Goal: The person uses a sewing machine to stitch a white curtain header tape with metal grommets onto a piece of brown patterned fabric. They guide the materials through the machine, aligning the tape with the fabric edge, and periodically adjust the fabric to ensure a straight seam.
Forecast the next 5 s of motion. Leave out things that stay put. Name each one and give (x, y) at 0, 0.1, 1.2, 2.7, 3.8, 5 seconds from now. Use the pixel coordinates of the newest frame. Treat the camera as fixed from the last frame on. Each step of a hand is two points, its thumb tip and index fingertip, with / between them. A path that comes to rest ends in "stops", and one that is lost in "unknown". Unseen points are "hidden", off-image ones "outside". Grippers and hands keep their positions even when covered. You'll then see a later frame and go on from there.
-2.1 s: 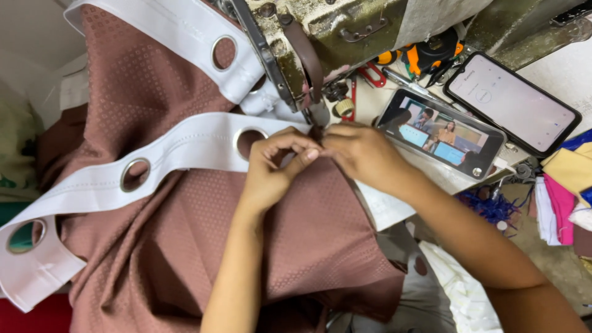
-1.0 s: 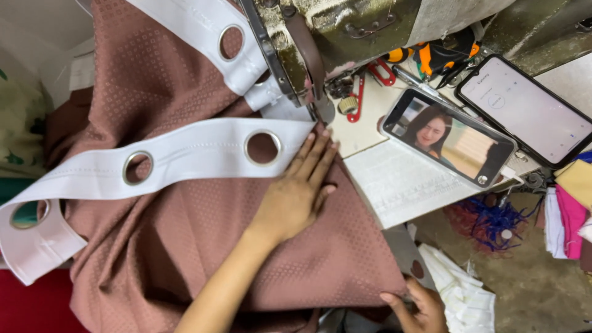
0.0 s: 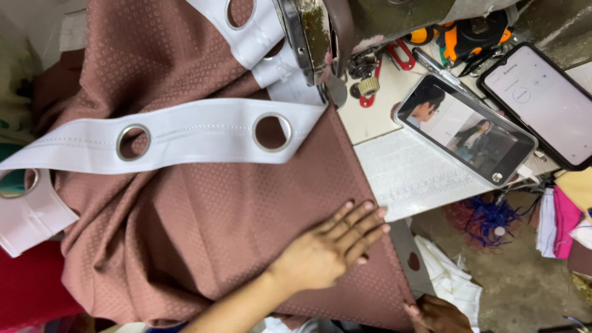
brown patterned fabric: (204, 194) (203, 192) (193, 194) (185, 158) (173, 148) (168, 127)
white header tape with metal grommets: (217, 131) (217, 131) (220, 138) (310, 136) (300, 121) (290, 90)
left hand: (371, 261)/(387, 226) (367, 259)/(387, 228) (231, 153)/(226, 137) (365, 254)/(378, 233) (321, 193)/(342, 165) (307, 161)/(325, 132)
right hand: (413, 313)/(406, 300) (410, 311)/(403, 300) (383, 225)/(373, 218) (390, 233)/(378, 222) (386, 243)/(370, 228) (362, 208)/(350, 199)

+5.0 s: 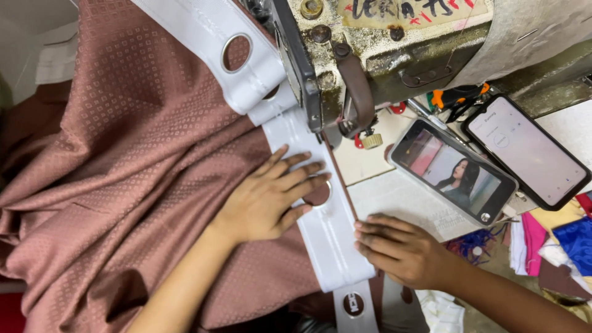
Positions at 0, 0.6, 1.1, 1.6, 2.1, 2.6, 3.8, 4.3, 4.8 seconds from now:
brown patterned fabric: (166, 176) (162, 159) (159, 148) (160, 135) (158, 132) (161, 132) (147, 173) (180, 180) (211, 222)
white header tape with metal grommets: (296, 139) (287, 115) (279, 107) (272, 91) (267, 80) (267, 80) (273, 143) (310, 166) (277, 157)
left hand: (312, 208)/(328, 178) (305, 186)/(321, 155) (298, 168)/(308, 141) (293, 153)/(301, 122) (290, 136)/(304, 105) (290, 119)/(300, 89) (201, 233)/(186, 191) outside/(370, 324) (129, 260)/(158, 224)
right hand: (368, 255)/(355, 245) (358, 227)/(347, 224) (354, 207)/(341, 206) (346, 192)/(336, 190) (336, 179)/(334, 181) (335, 174)/(329, 167) (356, 232)/(343, 207) (367, 318)/(377, 279) (383, 328)/(397, 331)

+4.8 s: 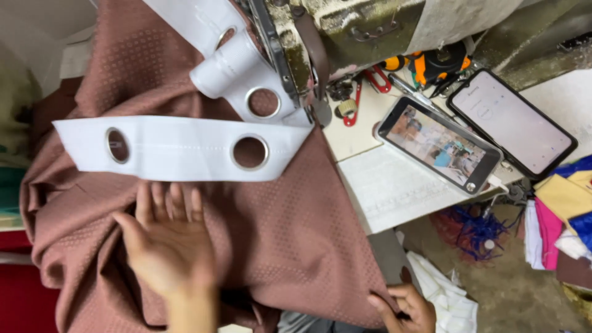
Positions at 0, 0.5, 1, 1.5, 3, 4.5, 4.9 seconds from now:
brown patterned fabric: (208, 199) (188, 197) (191, 206) (193, 201) (194, 208) (173, 183) (172, 178)
white header tape with metal grommets: (259, 130) (246, 121) (246, 121) (246, 121) (246, 121) (290, 142) (292, 136)
left hand: (129, 214)/(155, 188) (328, 188)/(323, 144) (304, 223)/(289, 202) (330, 192)/(300, 149) (318, 249)/(313, 227) (350, 272)/(355, 241) (352, 273)/(361, 246)
right hand: (369, 297)/(382, 300) (385, 297)/(379, 299) (383, 300)/(383, 301) (382, 298)/(382, 303) (374, 246)/(355, 232) (374, 252)/(366, 243) (374, 249)/(358, 238)

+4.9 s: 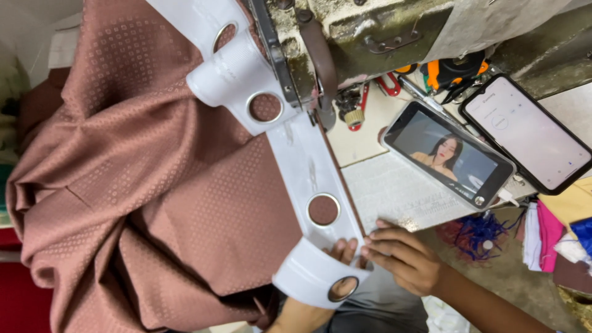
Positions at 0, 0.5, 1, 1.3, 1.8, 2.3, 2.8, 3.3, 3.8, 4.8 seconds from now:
brown patterned fabric: (166, 180) (165, 179) (160, 163) (159, 155) (151, 152) (156, 141) (149, 125) (140, 126) (136, 120) (142, 117)
white header tape with metal grommets: (296, 143) (296, 141) (288, 134) (285, 127) (279, 122) (273, 113) (235, 67) (225, 74) (229, 77) (233, 85)
left hand: (353, 281)/(364, 255) (351, 290)/(365, 269) (326, 225)/(339, 200) (322, 215)/(335, 193) (314, 204)/(328, 182) (310, 191)/(324, 172) (307, 174)/(318, 150) (298, 162)/(305, 144) (289, 149)/(297, 130) (284, 125)/(284, 84)
right hand: (379, 263)/(362, 250) (387, 264)/(363, 249) (357, 252)/(358, 247) (355, 246)/(353, 240) (356, 237)/(345, 228) (353, 226)/(340, 214) (347, 209)/(338, 199) (344, 199)/(331, 185) (342, 183)/(324, 172) (349, 172)/(323, 150)

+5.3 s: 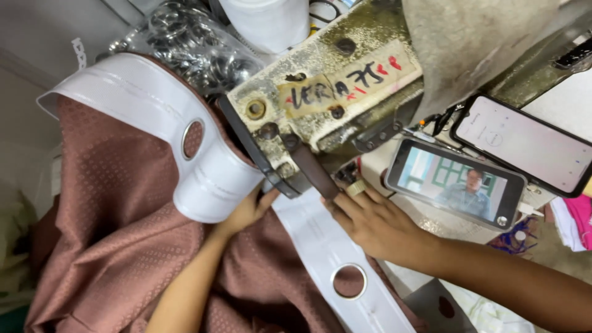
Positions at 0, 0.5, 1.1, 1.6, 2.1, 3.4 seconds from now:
brown patterned fabric: (148, 227) (182, 269) (183, 288) (176, 313) (174, 280) (193, 322)
white header tape with metal grommets: (222, 171) (250, 195) (254, 202) (253, 228) (248, 210) (259, 228)
left hand: (281, 192)/(271, 166) outside outside/(344, 308) outside (222, 283)/(222, 300) outside
right hand: (344, 222)/(328, 208) (426, 320)/(398, 307) (411, 332)/(403, 329) outside (410, 323)/(427, 295) outside

